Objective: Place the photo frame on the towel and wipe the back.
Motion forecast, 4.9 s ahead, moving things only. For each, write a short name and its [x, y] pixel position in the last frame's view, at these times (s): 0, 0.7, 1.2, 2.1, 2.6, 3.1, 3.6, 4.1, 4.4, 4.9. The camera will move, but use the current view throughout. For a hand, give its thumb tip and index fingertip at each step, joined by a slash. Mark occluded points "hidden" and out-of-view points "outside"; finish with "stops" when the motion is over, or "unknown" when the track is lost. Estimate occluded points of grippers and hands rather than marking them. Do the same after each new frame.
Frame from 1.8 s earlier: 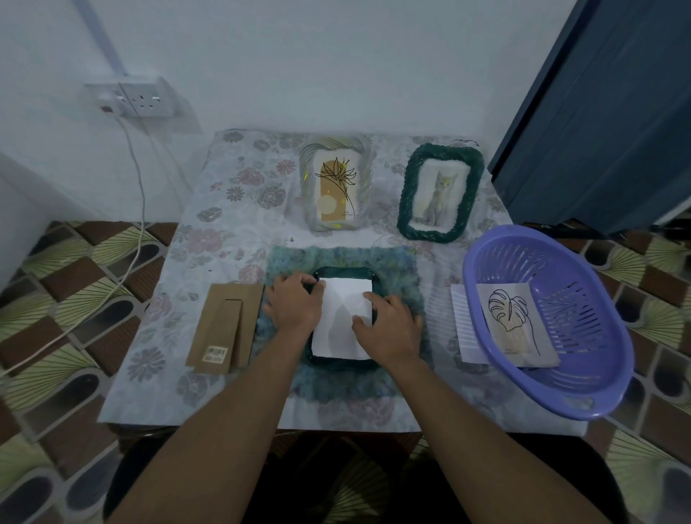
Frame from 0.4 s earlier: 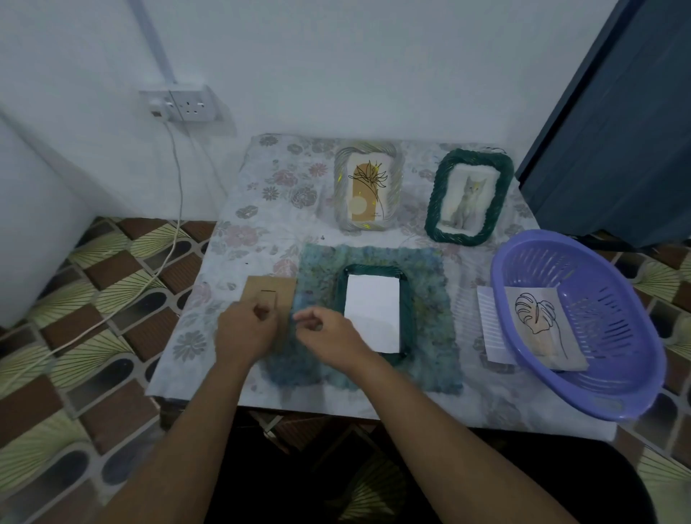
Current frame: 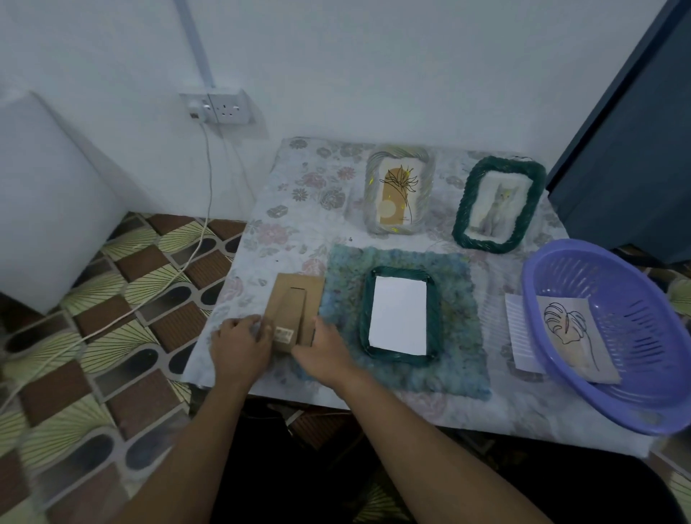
brown cardboard frame backing: [292, 310] [310, 294] [398, 291] [406, 314] stops
left hand: [267, 322]/[259, 330] [285, 307]/[282, 298] [367, 301]/[367, 298] [377, 314]/[372, 313] [378, 316]/[376, 318] [376, 310]/[373, 313] [383, 291]/[374, 283] [380, 293]/[374, 282] [377, 299]/[370, 293] [371, 324]/[369, 327]
right hand: [281, 345]/[305, 316] [330, 313]/[347, 292] [421, 301]/[421, 294] [426, 323]/[429, 318] [426, 322]/[428, 316] [430, 318]/[432, 306] [423, 303]/[427, 290] [418, 304]/[411, 298] [425, 313]/[417, 314] [423, 321]/[420, 311]

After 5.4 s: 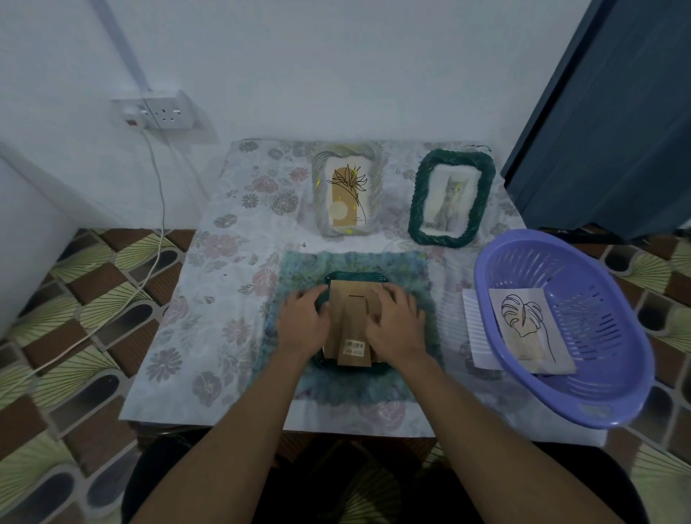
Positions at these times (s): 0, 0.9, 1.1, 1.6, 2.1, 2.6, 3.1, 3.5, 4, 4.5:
left hand: [326, 301]/[324, 284] [333, 289]/[329, 274] [333, 284]/[330, 271] [334, 285]/[335, 280] [331, 289]/[332, 286] [330, 315]/[327, 295] [343, 345]/[335, 308] stops
right hand: [371, 315]/[375, 288] [348, 321]/[359, 294] [347, 321]/[359, 293] [348, 322]/[359, 294] [347, 322]/[359, 294] [348, 317]/[359, 292] [362, 316]/[358, 290] [378, 295]/[389, 279] [366, 299]/[391, 282] [365, 300]/[382, 287]

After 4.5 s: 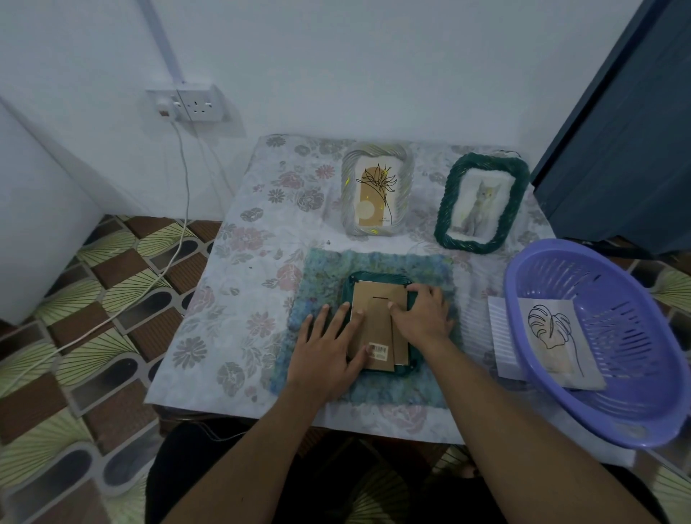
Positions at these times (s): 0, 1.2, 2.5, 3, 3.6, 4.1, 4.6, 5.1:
left hand: [367, 343]/[358, 305] [356, 356]/[356, 337] [354, 351]/[351, 352] [348, 335]/[354, 325] [368, 353]/[367, 321] stops
right hand: [390, 301]/[406, 289] [383, 334]/[383, 301] [384, 334]/[381, 303] [380, 331]/[383, 302] [384, 332]/[382, 306] [403, 364]/[414, 360] [404, 362]/[410, 364] [403, 368]/[409, 373]

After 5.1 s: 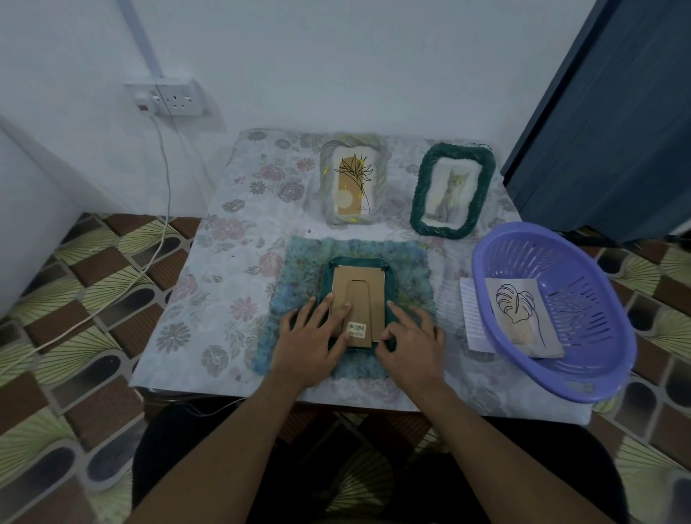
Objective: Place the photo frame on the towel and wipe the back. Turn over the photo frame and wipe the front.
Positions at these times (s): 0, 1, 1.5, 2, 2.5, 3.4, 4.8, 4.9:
brown cardboard frame backing: [357, 306] [357, 306] [357, 306] [370, 288] hidden hidden hidden hidden
green photo frame with rose picture: [357, 306] [357, 306] [357, 306] [370, 291] [420, 290] [389, 280] [357, 301] [353, 300]
blue-green towel: [352, 308] [352, 308] [352, 308] [352, 308] [352, 308] [328, 305] [341, 294] [337, 288]
left hand: [347, 330]/[346, 300] [345, 327]/[337, 295] [321, 315]/[316, 311] [344, 282]/[345, 285] [409, 307]/[412, 295] [309, 269]/[315, 283] [352, 277]/[353, 263] [345, 265]/[347, 252]
right hand: [380, 344]/[386, 348] [359, 328]/[358, 299] [357, 330]/[356, 307] [383, 294]/[373, 291] [438, 252]/[409, 268] [423, 264]/[395, 260] [394, 273]/[373, 266] [390, 273]/[368, 266]

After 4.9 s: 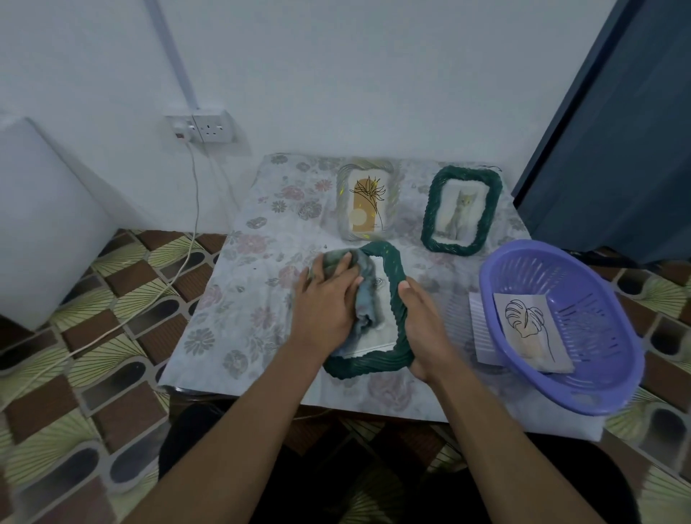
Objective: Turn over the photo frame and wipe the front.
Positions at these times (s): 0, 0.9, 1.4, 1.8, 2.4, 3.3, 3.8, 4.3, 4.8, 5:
green photo frame with rose picture: [365, 310] [377, 296] [384, 286] [375, 274] [393, 266] [372, 288] [363, 298] [370, 296] [376, 288] [383, 281]
blue-green towel: [350, 297] [305, 314] [334, 293] [354, 315] [368, 291] [382, 310] [369, 298] [346, 268] [377, 331] [326, 333]
left hand: [357, 276]/[359, 265] [284, 262]/[278, 263] [334, 264]/[337, 262] [382, 307]/[386, 301] [369, 284]/[374, 279] [392, 298]/[399, 292] [378, 286]/[384, 282] [347, 258]/[349, 251] [385, 327]/[397, 320] [344, 298]/[348, 289]
right hand: [399, 284]/[379, 278] [416, 280]/[405, 269] [424, 274]/[395, 264] [415, 260]/[388, 258] [437, 248]/[417, 246] [413, 270]/[386, 277] [405, 272]/[378, 280] [411, 276]/[390, 275] [420, 264]/[391, 276] [427, 260]/[404, 259]

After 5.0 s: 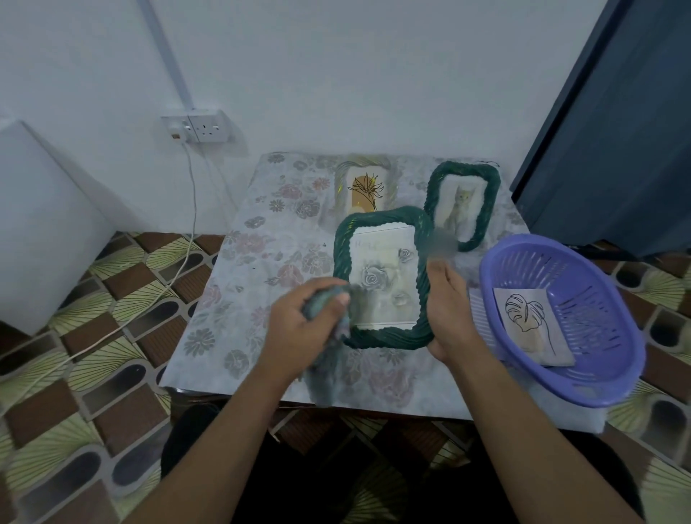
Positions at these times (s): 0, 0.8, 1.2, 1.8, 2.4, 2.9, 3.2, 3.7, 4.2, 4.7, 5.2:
green photo frame with rose picture: [383, 278] [370, 280] [345, 314] [357, 292] [356, 305] [376, 287] [372, 294] [365, 304] [368, 309] [363, 318] [367, 324]
blue-green towel: [327, 330] [358, 301] [320, 272] [353, 297] [339, 273] [367, 311] [349, 276] [320, 262] [338, 270] [332, 268] [343, 273]
left hand: [344, 295]/[349, 286] [397, 320]/[408, 279] [361, 247]/[351, 212] [399, 294]/[395, 250] [381, 256]/[374, 217] [398, 336]/[409, 293] [355, 264]/[346, 221] [302, 234]/[317, 268] [337, 258]/[326, 221] [327, 212]/[335, 245] [348, 225]/[347, 244]
right hand: [427, 255]/[403, 254] [414, 252]/[370, 258] [377, 263]/[349, 266] [405, 253]/[370, 263] [399, 254]/[368, 258] [422, 256]/[393, 262] [414, 261]/[384, 260] [408, 268]/[383, 266] [385, 257]/[366, 260] [360, 265]/[351, 270] [372, 262]/[367, 278]

